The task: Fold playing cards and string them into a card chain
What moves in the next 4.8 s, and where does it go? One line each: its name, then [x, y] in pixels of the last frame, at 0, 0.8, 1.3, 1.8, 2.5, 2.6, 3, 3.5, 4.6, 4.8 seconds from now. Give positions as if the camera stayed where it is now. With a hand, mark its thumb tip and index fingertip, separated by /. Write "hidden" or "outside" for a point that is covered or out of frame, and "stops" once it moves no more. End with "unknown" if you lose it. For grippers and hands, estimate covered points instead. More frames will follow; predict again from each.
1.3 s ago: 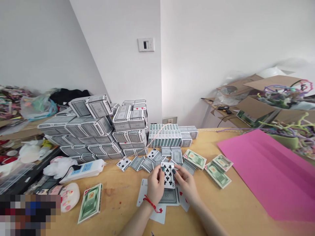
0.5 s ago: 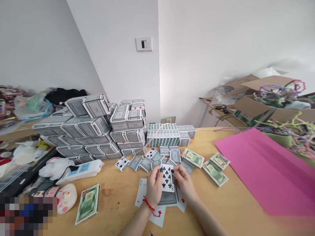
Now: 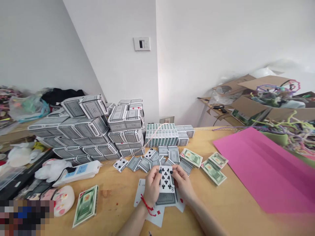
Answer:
eight of clubs playing card: [166, 179] [166, 179] [166, 180] [167, 181] [167, 183] [166, 184] [167, 189] [164, 182] [168, 174] [169, 175]
left hand: [161, 174]/[165, 171] [161, 173]/[163, 168] [161, 174]/[163, 169] [161, 173]/[164, 171] [160, 175]/[162, 176] [159, 175]/[162, 177] [161, 179]/[165, 182] [165, 173]/[163, 174] [166, 172]/[164, 177] [167, 175]/[167, 178]
right hand: [172, 171]/[171, 172] [172, 172]/[170, 168] [171, 172]/[168, 171] [172, 172]/[169, 171] [171, 175]/[170, 174] [171, 174]/[169, 174] [168, 176]/[169, 179] [167, 173]/[168, 178] [174, 173]/[173, 169] [173, 171]/[171, 174]

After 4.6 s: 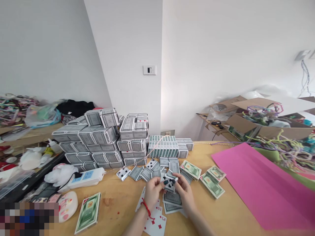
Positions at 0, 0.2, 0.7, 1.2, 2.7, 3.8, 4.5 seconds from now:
eight of clubs playing card: [169, 183] [170, 184] [166, 189] [166, 187] [167, 188] [166, 187] [171, 189]
left hand: [167, 181]/[166, 186] [169, 184]/[168, 187] [161, 179]/[162, 175] [163, 183]/[165, 183] [168, 190]/[167, 180] [161, 183]/[166, 179] [163, 185]/[167, 183]
right hand: [175, 181]/[174, 178] [174, 179]/[172, 183] [170, 182]/[169, 184] [172, 182]/[172, 184] [171, 182]/[170, 184] [167, 187]/[166, 182] [172, 183]/[167, 183]

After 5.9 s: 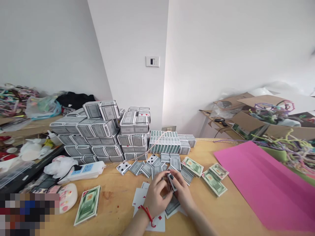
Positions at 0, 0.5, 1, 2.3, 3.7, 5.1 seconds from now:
left hand: [170, 191]/[172, 188] [165, 190]/[169, 172] [165, 190]/[169, 172] [172, 194]/[173, 176] [169, 184]/[170, 173] [164, 189]/[168, 171]
right hand: [173, 178]/[170, 171] [173, 177]/[171, 168] [171, 177]/[172, 169] [170, 182]/[168, 179] [171, 181]/[174, 167] [173, 175]/[168, 175]

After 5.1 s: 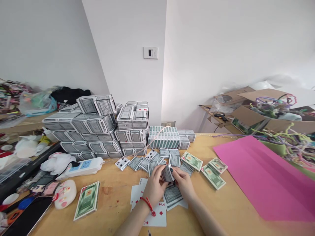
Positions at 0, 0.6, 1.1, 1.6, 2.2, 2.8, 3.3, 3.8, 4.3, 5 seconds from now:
red four playing card: [172, 194] [172, 194] [172, 194] [172, 194] [172, 194] [172, 194] [171, 198] [179, 180] [182, 169] [168, 174]
seven of clubs playing card: hidden hidden hidden hidden hidden [165, 186] [165, 188] [163, 181] [158, 162] [153, 170]
left hand: [164, 183]/[167, 166] [161, 181]/[166, 165] [161, 180]/[167, 166] [165, 175]/[161, 163] [161, 171]/[158, 183] [163, 174]/[165, 180] [163, 202]/[166, 183] [163, 185]/[162, 182] [157, 163]/[156, 169] [156, 167]/[157, 169]
right hand: [172, 170]/[167, 170] [172, 170]/[169, 176] [169, 175]/[171, 184] [169, 174]/[169, 177] [168, 176]/[168, 180] [173, 169]/[172, 166] [180, 204]/[176, 189] [185, 178]/[185, 180] [180, 164]/[177, 164] [172, 169]/[172, 170]

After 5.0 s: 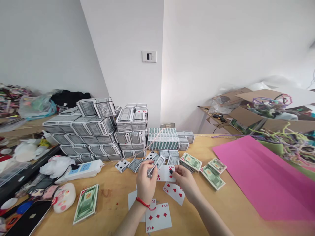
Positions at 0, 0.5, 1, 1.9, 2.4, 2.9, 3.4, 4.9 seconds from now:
red four playing card: [166, 173] [167, 164] [164, 173] [166, 173] [166, 174] [167, 175] [168, 175] [165, 175]
seven of clubs playing card: [152, 171] [169, 169] [166, 173] [167, 174] [167, 175] [167, 176] [167, 176] [163, 177]
left hand: [156, 169]/[157, 171] [170, 184]/[174, 174] [160, 171]/[158, 178] [161, 173]/[161, 179] [158, 171]/[162, 173] [162, 173]/[165, 174] [164, 172]/[166, 173] [160, 174]/[160, 179]
right hand: [171, 170]/[171, 171] [173, 168]/[169, 167] [170, 170]/[167, 172] [171, 172]/[168, 172] [171, 173]/[167, 172] [171, 174]/[169, 176] [171, 174]/[169, 175] [168, 175]/[163, 174]

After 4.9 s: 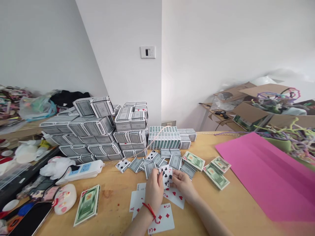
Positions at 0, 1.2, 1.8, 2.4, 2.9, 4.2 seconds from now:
red four playing card: [166, 176] [167, 179] [168, 179] [169, 181] [169, 185] [169, 186]
seven of clubs playing card: [164, 177] [167, 182] [169, 183] [170, 184] [171, 188] [170, 190]
left hand: [162, 174]/[161, 179] [164, 177]/[163, 183] [163, 178]/[164, 172] [163, 178]/[167, 171] [164, 179]/[169, 177] [167, 175]/[167, 183]
right hand: [170, 175]/[165, 174] [170, 178]/[173, 182] [172, 174]/[171, 179] [173, 176]/[172, 175] [174, 175]/[171, 176] [171, 174]/[174, 182]

